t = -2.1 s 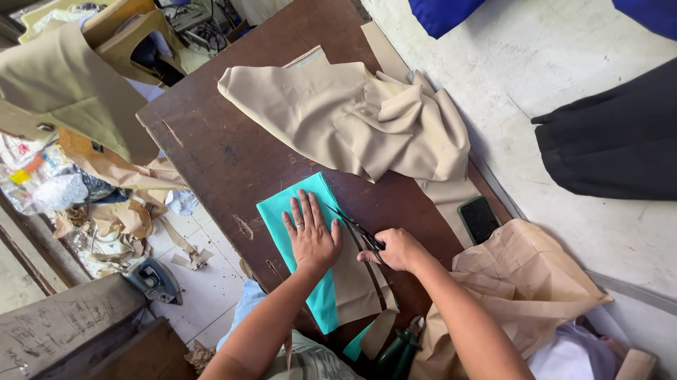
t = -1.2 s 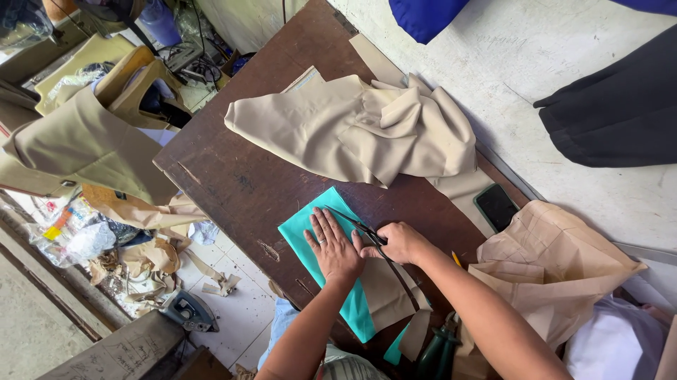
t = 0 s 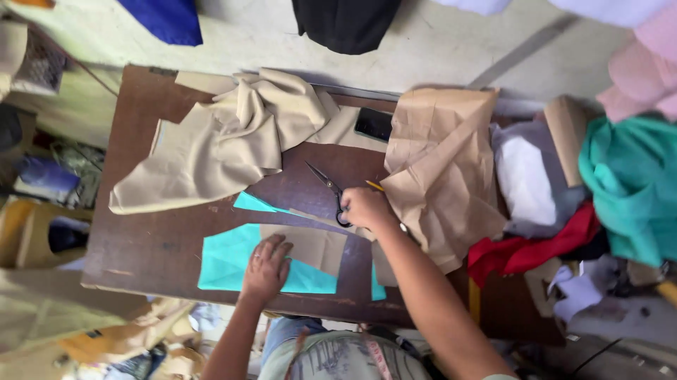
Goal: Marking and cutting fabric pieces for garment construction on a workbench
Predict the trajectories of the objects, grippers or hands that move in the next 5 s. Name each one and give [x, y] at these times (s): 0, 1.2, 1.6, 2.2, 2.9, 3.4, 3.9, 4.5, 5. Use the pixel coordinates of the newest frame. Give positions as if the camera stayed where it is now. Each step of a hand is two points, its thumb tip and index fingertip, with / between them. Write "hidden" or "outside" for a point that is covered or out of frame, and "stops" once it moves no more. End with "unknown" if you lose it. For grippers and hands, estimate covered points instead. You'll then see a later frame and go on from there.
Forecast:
black scissors: [332, 189] [317, 196] [317, 196] [317, 196] [317, 196] [317, 196] [317, 196] hidden hidden
turquoise fabric piece: [245, 264] [256, 259] [252, 277] [243, 274] [219, 268] stops
small tan pocket facing piece: [307, 246] [319, 242] [290, 244] [286, 257] [257, 266] stops
yellow pencil: [374, 186] hidden [301, 290] [290, 253] [290, 241] [249, 144] [349, 169] [358, 214] [356, 223]
beige trouser panel: [201, 156] [201, 156] [201, 156] [201, 156] [216, 154] [198, 167] [210, 179] [231, 187] [234, 182]
left hand: [288, 258]/[291, 245] [288, 251]/[291, 246] [269, 245]/[268, 237] [260, 256]/[266, 254] [141, 186]/[110, 177] [106, 203]/[110, 206] [87, 152]/[80, 130] [110, 192]/[90, 186] [69, 282]/[76, 280]
right hand: [346, 210]/[349, 204] [340, 274]/[337, 255] [291, 274]/[293, 267] [281, 253]/[276, 239] [272, 234]/[273, 224] [245, 151]/[243, 143] [342, 159]/[341, 150] [340, 204]/[352, 196] [339, 213]/[343, 211]

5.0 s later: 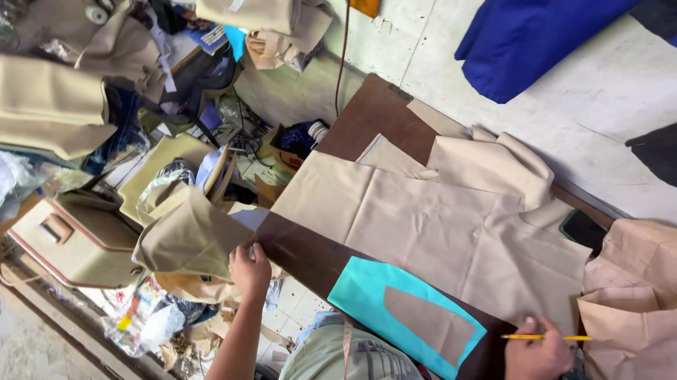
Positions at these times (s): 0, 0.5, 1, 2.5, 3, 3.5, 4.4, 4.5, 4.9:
yellow pencil: [547, 338] [534, 341] [568, 349] hidden [424, 276] [421, 358] [634, 337] [604, 333] [572, 328]
beige trouser panel: [190, 237] [190, 237] [190, 237] [195, 236] [190, 241] [437, 342] [467, 204] [444, 206] [420, 224]
left hand: [254, 246]/[251, 243] [166, 273]/[138, 287] [319, 215]/[318, 213] [194, 268]/[168, 282] [176, 271]/[181, 278] [357, 372]/[371, 365] [333, 152]/[339, 158] [333, 169]/[338, 172] [312, 191]/[314, 185]
right hand: [536, 320]/[541, 319] [522, 320]/[522, 323] [559, 352]/[563, 337] unknown

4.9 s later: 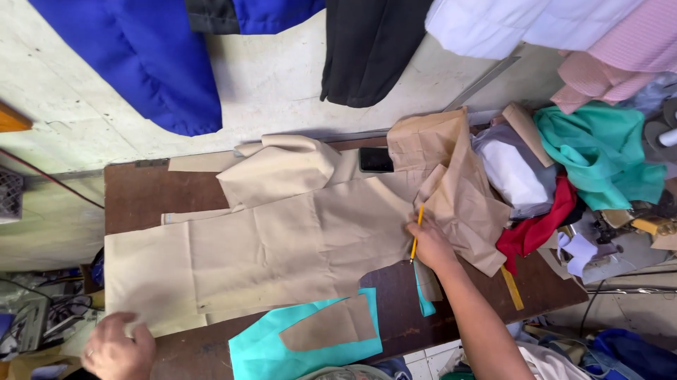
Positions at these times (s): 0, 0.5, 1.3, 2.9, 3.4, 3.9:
turquoise fabric piece: [296, 338] [294, 349] [256, 283] [237, 304] [240, 304] [236, 355]
small tan pocket facing piece: [330, 324] [325, 327] [253, 276] [259, 266] [259, 266] [261, 321]
yellow pencil: [416, 232] [373, 318] [325, 257] hidden hidden [393, 328]
beige trouser panel: [248, 271] [248, 271] [248, 271] [248, 271] [306, 286] [291, 341]
beige trouser panel: [264, 256] [274, 256] [159, 323] [165, 306] [165, 306] [153, 352]
left hand: [128, 330]/[127, 321] [96, 307]/[93, 347] outside [341, 356]/[337, 333] [323, 314]/[297, 292] [302, 376]/[275, 349]
right hand: [422, 240]/[406, 227] [342, 332]/[371, 294] [284, 285]/[278, 270] unknown

